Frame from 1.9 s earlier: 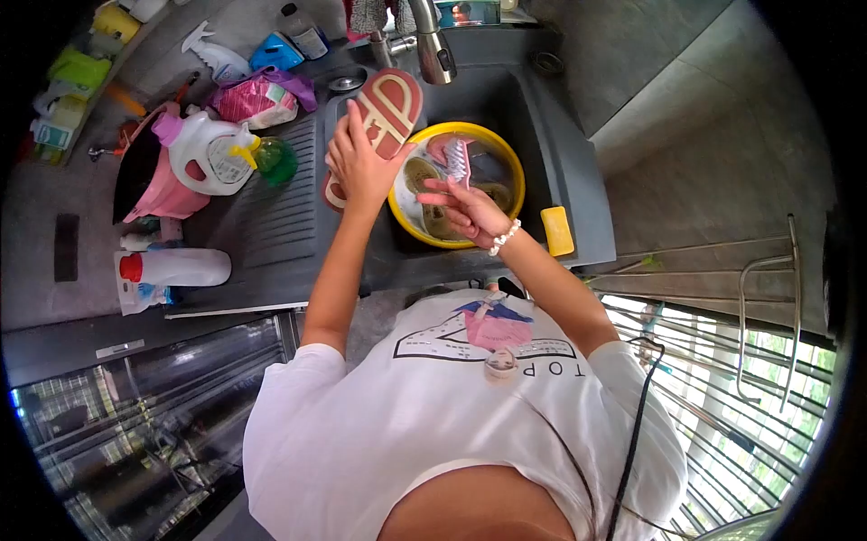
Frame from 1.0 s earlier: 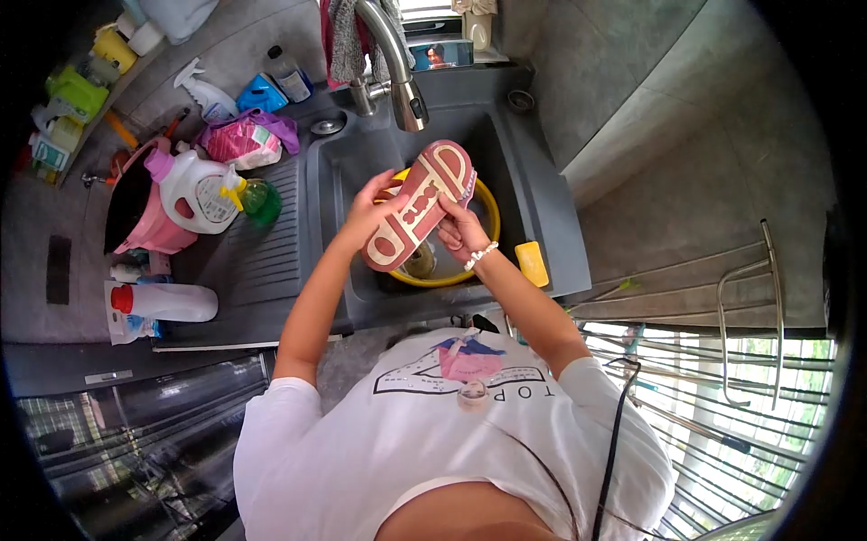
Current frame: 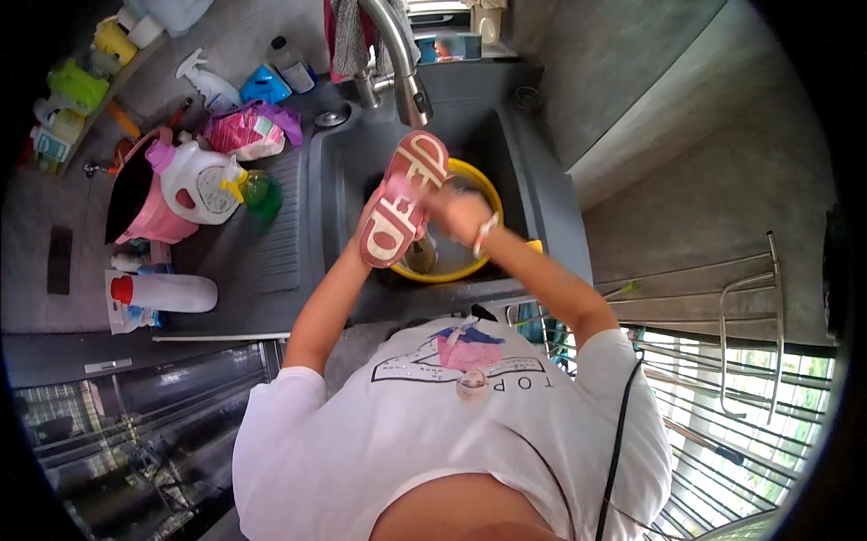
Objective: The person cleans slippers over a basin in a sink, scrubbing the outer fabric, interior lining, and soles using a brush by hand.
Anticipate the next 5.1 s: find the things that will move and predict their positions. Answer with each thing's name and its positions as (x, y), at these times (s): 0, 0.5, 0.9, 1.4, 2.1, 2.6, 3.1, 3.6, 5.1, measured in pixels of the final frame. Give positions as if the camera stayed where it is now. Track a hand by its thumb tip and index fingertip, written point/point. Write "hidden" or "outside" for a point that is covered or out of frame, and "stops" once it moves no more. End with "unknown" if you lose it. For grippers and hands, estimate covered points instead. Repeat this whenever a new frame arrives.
pink slipper with gray lining: (404, 199) (401, 210) (370, 232) (369, 236) (387, 226) (385, 228) (376, 213) (382, 205) (282, 255)
pink scrub brush: (410, 188) (429, 174) hidden hidden (411, 186) (395, 190) (383, 230) (391, 231) (444, 248)
left hand: (384, 182)/(422, 181) (387, 189)/(420, 192) (359, 213)/(389, 212) (356, 219)/(383, 215) (377, 203)/(409, 204) (373, 204)/(404, 203) (360, 193)/(385, 184) (368, 181)/(394, 173) (310, 273)/(273, 248)
right hand: (438, 211)/(417, 187) (444, 198)/(431, 179) (457, 261)/(453, 253) (454, 260)/(459, 259) (412, 210)/(405, 193) (412, 209)/(401, 196) (419, 243)/(394, 221) (420, 246)/(399, 229) (456, 251)/(456, 245)

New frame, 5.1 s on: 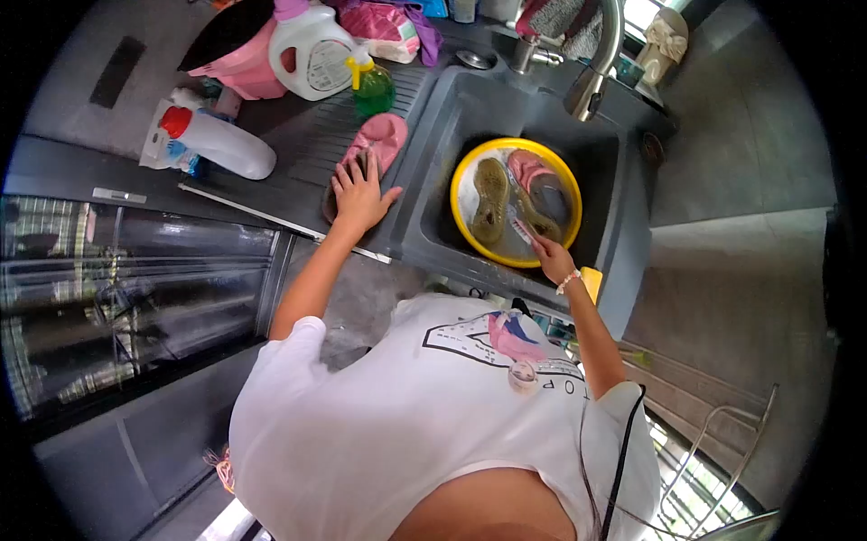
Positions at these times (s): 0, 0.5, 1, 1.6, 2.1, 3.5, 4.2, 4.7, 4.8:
pink slipper with gray lining: (539, 183) (539, 183) (539, 183) (533, 181) (522, 192) (502, 193) (489, 173) (502, 169) (504, 172)
pink scrub brush: (524, 234) (543, 239) (550, 241) (569, 251) (581, 203) (535, 209) (540, 208) (507, 153) (519, 154)
left hand: (391, 191)/(368, 148) (458, 215)/(451, 213) (531, 215)/(524, 203) (542, 201)/(538, 202) (531, 199)/(530, 200) (475, 173)/(488, 177) (455, 135)/(500, 144) (479, 129)/(520, 154) (491, 134)/(521, 165)
right hand: (535, 243)/(535, 238) (541, 252)/(536, 256) (545, 249)/(540, 258) (562, 258)/(556, 265) (569, 204)/(564, 214) (520, 226)/(523, 236) (542, 216)/(544, 195) (517, 188)/(509, 153) (529, 184)/(519, 150)

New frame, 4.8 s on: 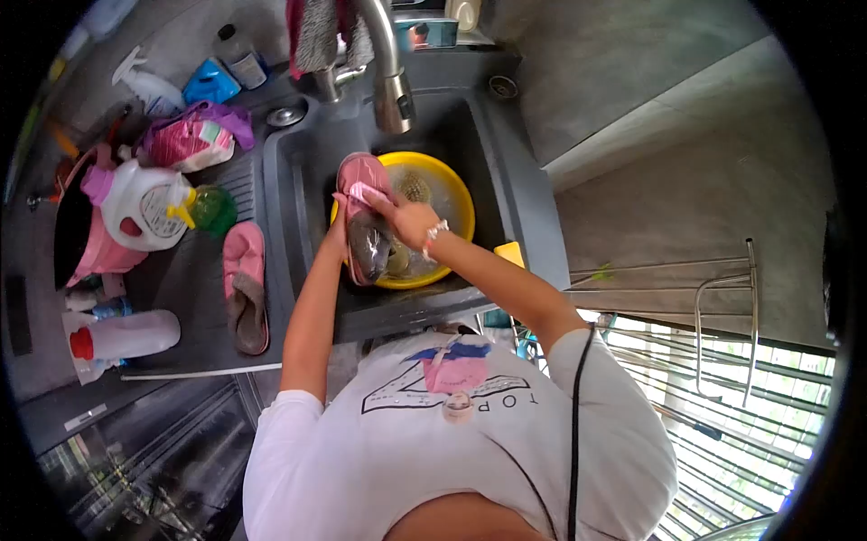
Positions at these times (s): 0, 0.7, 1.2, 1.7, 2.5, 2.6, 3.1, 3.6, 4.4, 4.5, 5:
pink slipper with gray lining: (366, 216) (365, 187) (351, 186) (387, 188) (385, 216) (384, 217) (381, 233) (386, 241) (391, 243) (391, 245) (387, 249)
pink scrub brush: (367, 195) (386, 159) (403, 192) hidden hidden hidden (421, 242) stops
left hand: (332, 191)/(380, 195) (341, 160)/(366, 161) (317, 153)/(346, 159) (365, 188)/(351, 193) (368, 214)/(366, 195) (369, 216)/(363, 198) (372, 221)/(362, 208) (378, 229)/(362, 226) (367, 226)/(368, 214) (365, 228)/(368, 214) (356, 233)/(368, 218)
right hand: (393, 216)/(364, 192) (399, 176)/(391, 148) (400, 202)/(400, 207) (411, 221)/(418, 230) (428, 241)/(408, 258) (427, 243)/(408, 259) (419, 251)/(411, 266) (400, 259)/(419, 270) (416, 252)/(416, 279) (420, 253)/(420, 280) (415, 261)/(415, 280)

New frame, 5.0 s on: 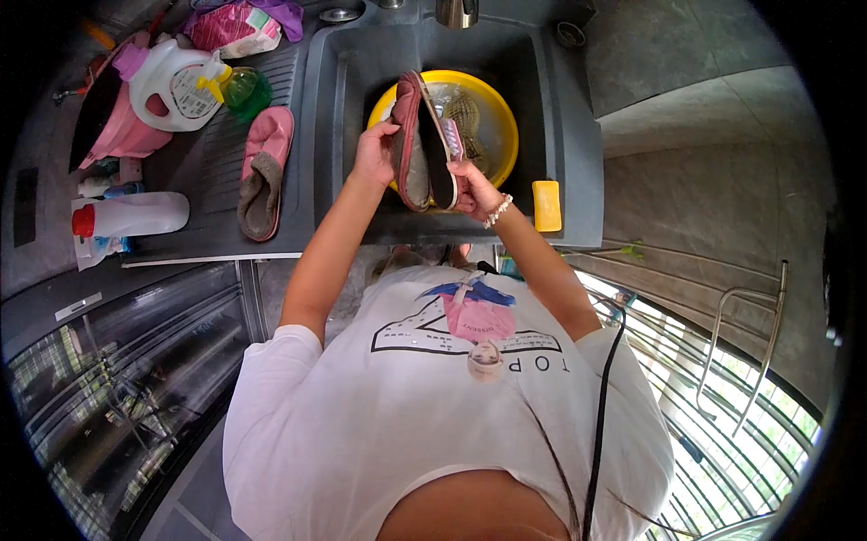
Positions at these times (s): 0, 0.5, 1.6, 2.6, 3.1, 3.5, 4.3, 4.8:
pink slipper with gray lining: (423, 141) (446, 144) (421, 156) (470, 123) (465, 140) (462, 145) (426, 154) (433, 147)
pink scrub brush: (454, 142) (472, 143) (441, 153) (474, 113) (475, 132) (476, 136) stops
left hand: (393, 125)/(408, 113) (408, 125)/(419, 118) (433, 148)/(440, 159) (469, 160)/(465, 132) (470, 170)/(477, 139) (452, 176)/(461, 147) (446, 163)/(452, 154) (451, 144)/(454, 133)
right hand: (451, 161)/(446, 183) (462, 156)/(462, 176) (435, 168)/(448, 187) (477, 131)/(486, 122) (474, 144)/(481, 145) (473, 149)/(492, 133) (468, 154)/(467, 153) (473, 157)/(473, 143)

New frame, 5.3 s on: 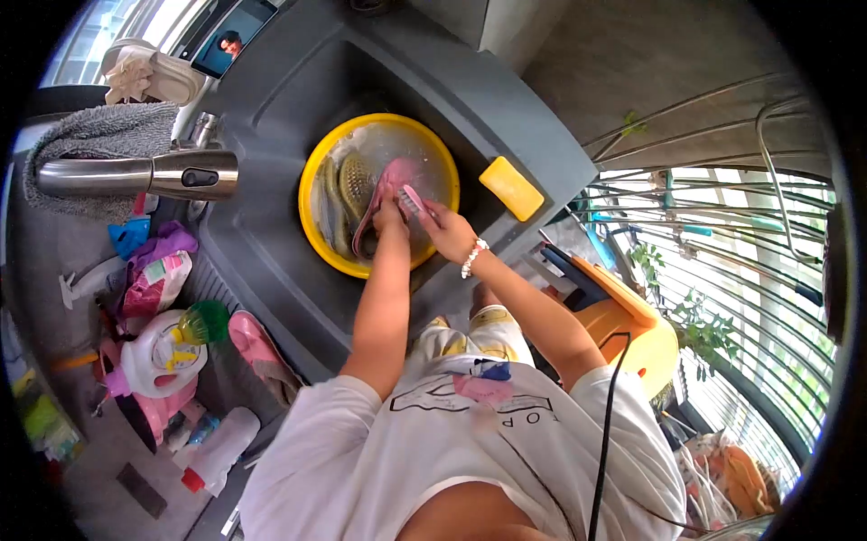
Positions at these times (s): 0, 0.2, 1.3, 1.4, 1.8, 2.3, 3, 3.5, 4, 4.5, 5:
pink slipper with gray lining: (387, 200) (402, 173) (343, 202) (337, 209) (326, 202) (348, 218) (352, 191) (344, 193) (333, 198) (342, 204) (351, 199)
pink scrub brush: (415, 204) (430, 197) (337, 186) (330, 150) (321, 155) (331, 176) (319, 189) (353, 221) (426, 185) (347, 200) (365, 164)
left hand: (385, 184)/(393, 197) (386, 180)/(402, 185) (303, 204)/(329, 173) (296, 205)/(322, 171) (285, 195)/(315, 166) (306, 196)/(333, 170) (306, 189)/(329, 164) (301, 191)/(327, 159) (279, 202)/(325, 175) (375, 229)/(368, 214) (389, 237)/(384, 210)
right hand: (421, 214)/(425, 201) (443, 212)/(444, 201) (365, 199)/(341, 186) (352, 164)/(336, 149) (341, 172)/(332, 156) (353, 197)/(338, 176) (351, 214)/(331, 187) (380, 243)/(367, 213) (436, 207)/(435, 186) (383, 227)/(365, 195) (385, 212)/(363, 180)

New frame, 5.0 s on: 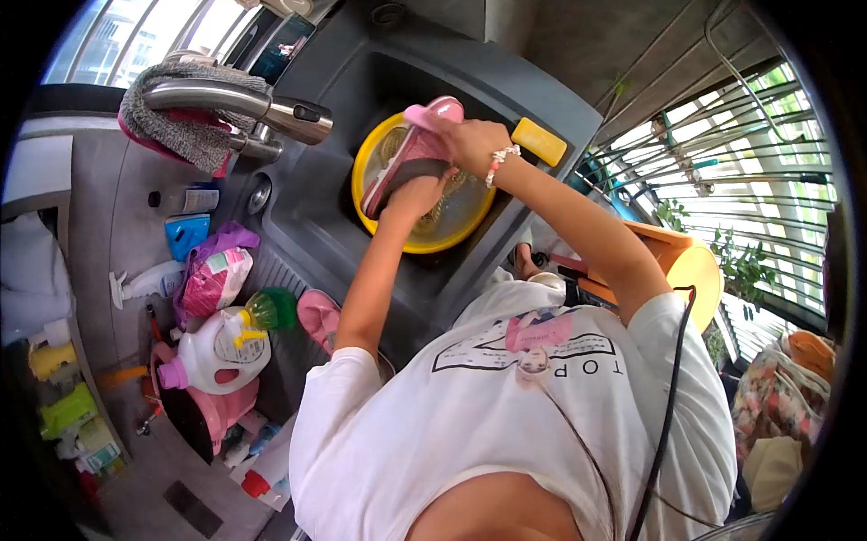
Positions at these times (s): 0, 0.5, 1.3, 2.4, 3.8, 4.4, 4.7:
pink scrub brush: (425, 118) (416, 169) (415, 157) (398, 97) (394, 118) (409, 161) (435, 163)
left hand: (451, 180)/(441, 165) (454, 190)/(457, 171) (463, 183)/(453, 177) (358, 143)/(380, 116) (361, 142)/(389, 115) (336, 159)/(396, 115) (326, 162)/(388, 111)
right hand: (447, 153)/(425, 131) (449, 181)/(429, 161) (453, 173)/(436, 157) (426, 131)/(402, 100) (435, 154)/(402, 129) (444, 180)/(407, 158) (468, 181)/(429, 158)

